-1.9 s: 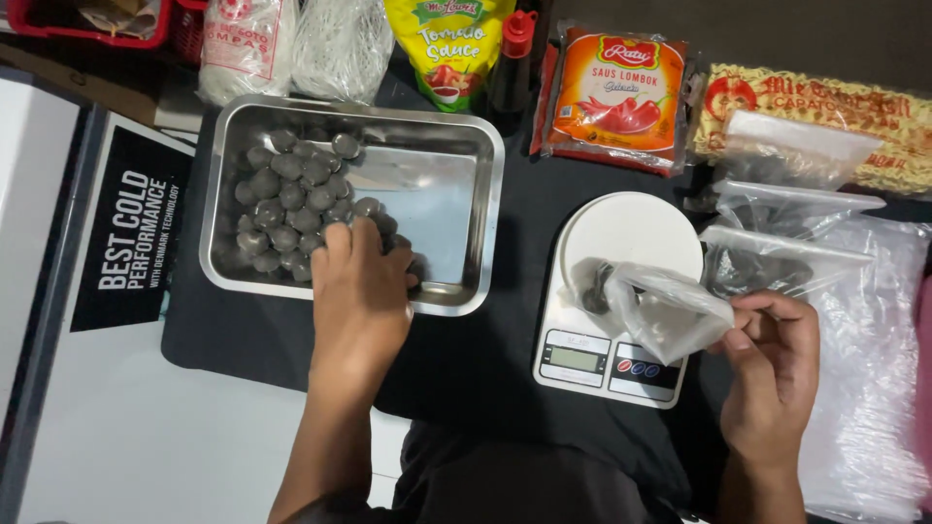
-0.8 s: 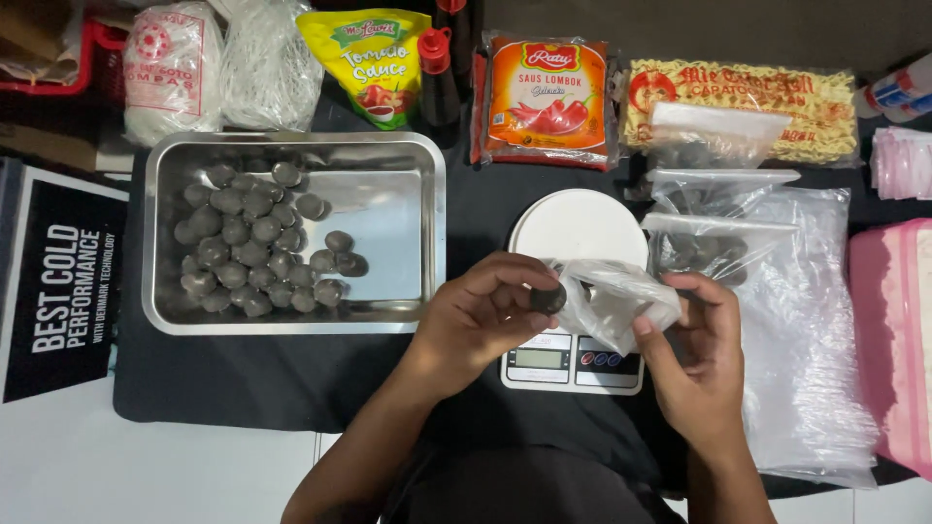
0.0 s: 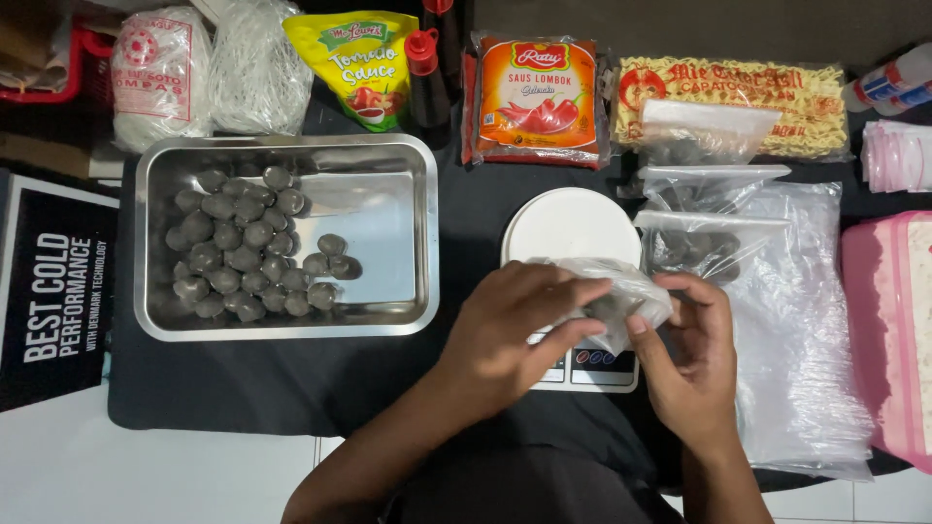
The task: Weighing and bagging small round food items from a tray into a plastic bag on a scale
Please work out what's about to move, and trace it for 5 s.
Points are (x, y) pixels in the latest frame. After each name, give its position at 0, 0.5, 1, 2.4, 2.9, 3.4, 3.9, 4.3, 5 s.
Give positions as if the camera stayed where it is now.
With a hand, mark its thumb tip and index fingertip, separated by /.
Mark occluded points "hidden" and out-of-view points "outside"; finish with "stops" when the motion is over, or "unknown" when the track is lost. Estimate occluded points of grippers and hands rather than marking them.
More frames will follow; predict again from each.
clear plastic bag: (612, 298) (605, 295) (588, 289) (578, 304) (588, 296) (596, 304) (598, 315) stops
left hand: (601, 328)/(608, 285) (562, 325)/(561, 244) (557, 295)/(559, 263) (552, 318)/(571, 271) (552, 318)/(565, 279) (540, 288)/(558, 281) (557, 316)/(581, 293) (569, 312)/(572, 296) (567, 310)/(573, 305)
right hand: (634, 321)/(660, 285) (667, 348)/(685, 275) (600, 303)/(600, 258) (574, 328)/(574, 272) (606, 305)/(586, 284) (639, 307)/(622, 303) (626, 318)/(618, 308) (612, 317)/(604, 298) (623, 317)/(605, 304)

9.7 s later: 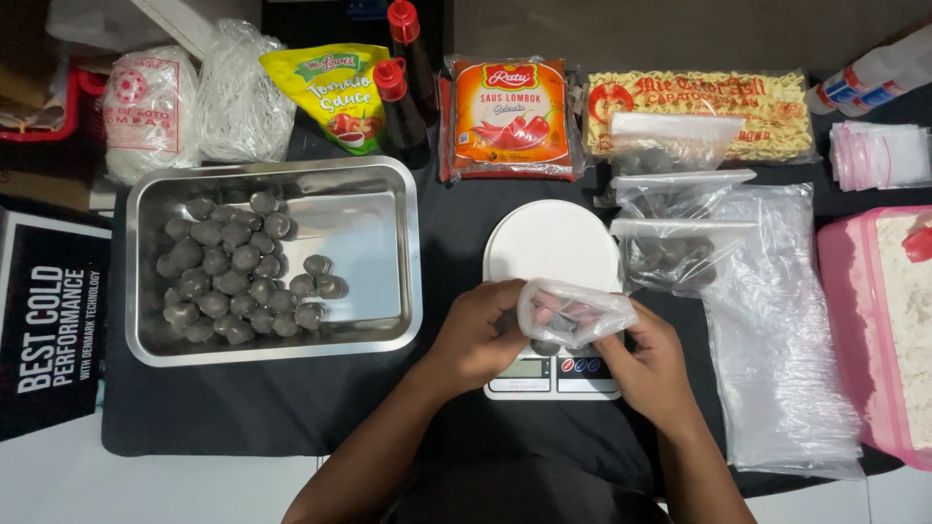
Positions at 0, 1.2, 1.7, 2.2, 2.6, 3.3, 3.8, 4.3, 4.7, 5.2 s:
clear plastic bag: (574, 314) (573, 314) (574, 314) (574, 313) (573, 313) (572, 314) (573, 317) (562, 316) (581, 346) (588, 340)
left hand: (549, 314)/(558, 315) (548, 310)/(559, 312) (548, 310)/(559, 313) (550, 310)/(559, 310) (548, 308)/(557, 309) (544, 305)/(556, 312) (525, 338)/(545, 299) (530, 302)/(516, 278) (558, 314)/(563, 309) (581, 337)/(571, 325)
right hand: (588, 326)/(580, 313) (588, 326)/(580, 312) (589, 325)/(580, 314) (588, 325)/(579, 310) (590, 324)/(582, 310) (589, 325)/(582, 313) (602, 323)/(600, 304) (613, 330)/(603, 316) (603, 355)/(608, 315) (608, 328)/(602, 332)

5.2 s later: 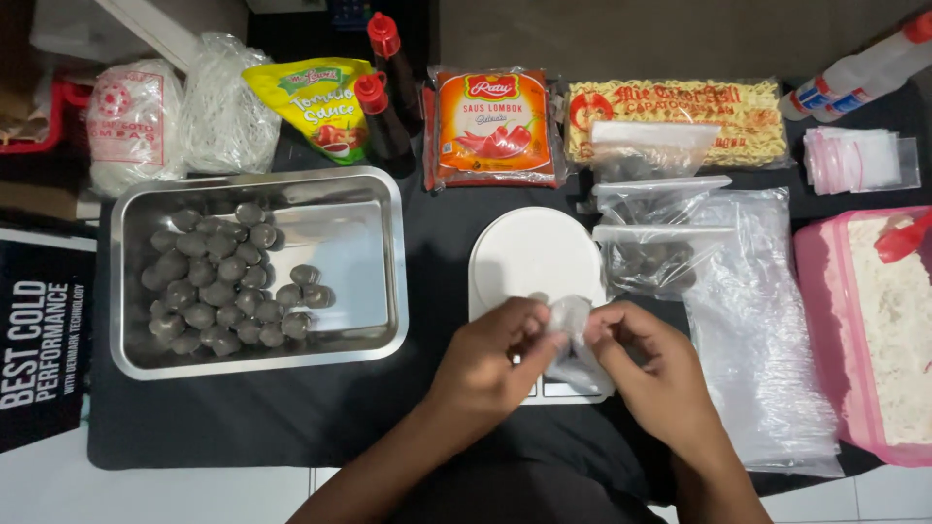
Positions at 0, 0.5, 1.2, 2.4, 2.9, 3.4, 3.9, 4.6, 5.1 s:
clear plastic bag: (569, 344) (557, 355) (573, 291) (547, 318) (571, 297) (568, 285) (566, 276) (576, 279) (578, 278)
small gray meatball: (290, 294) (290, 294) (290, 294) (290, 294) (290, 294) hidden hidden (499, 289) (575, 283)
left hand: (562, 341)/(551, 329) (527, 313)/(540, 327) (543, 305)/(539, 281) (548, 318)/(542, 273) (515, 300)/(544, 244) (333, 259)/(330, 237) (319, 247)/(317, 237) (483, 290)/(507, 275) (539, 304)/(580, 288)
right hand: (589, 332)/(583, 335) (606, 338)/(597, 354) (608, 312)/(618, 298) (585, 329)/(584, 327) (615, 294)/(647, 246) (643, 281)/(640, 265) (613, 304)/(650, 270) (630, 309)/(608, 308) (609, 324)/(606, 319)

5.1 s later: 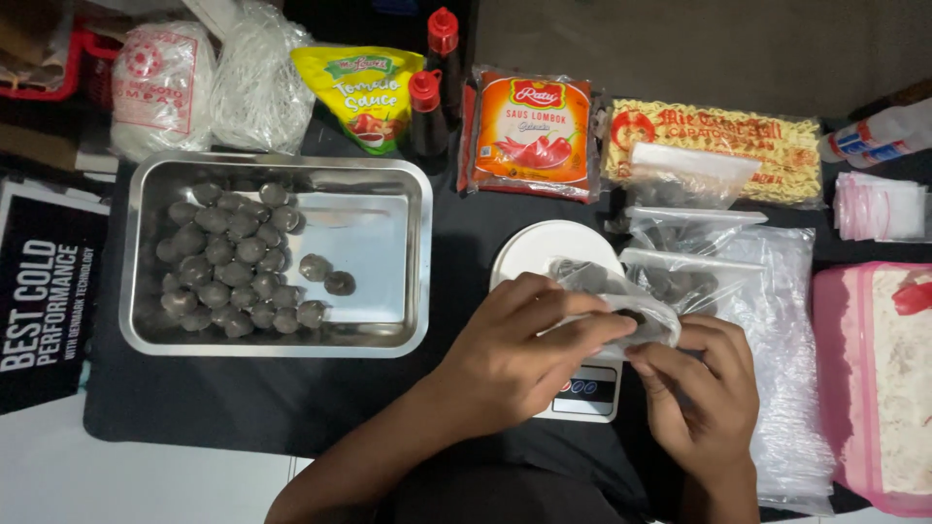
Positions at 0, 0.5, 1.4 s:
clear plastic bag: (619, 309) (606, 323) (577, 325)
left hand: (583, 334)/(627, 323) (561, 313)/(565, 303) (537, 312)/(563, 280)
right hand: (641, 356)/(638, 350) (663, 342)/(649, 342) (592, 340)/(588, 293)

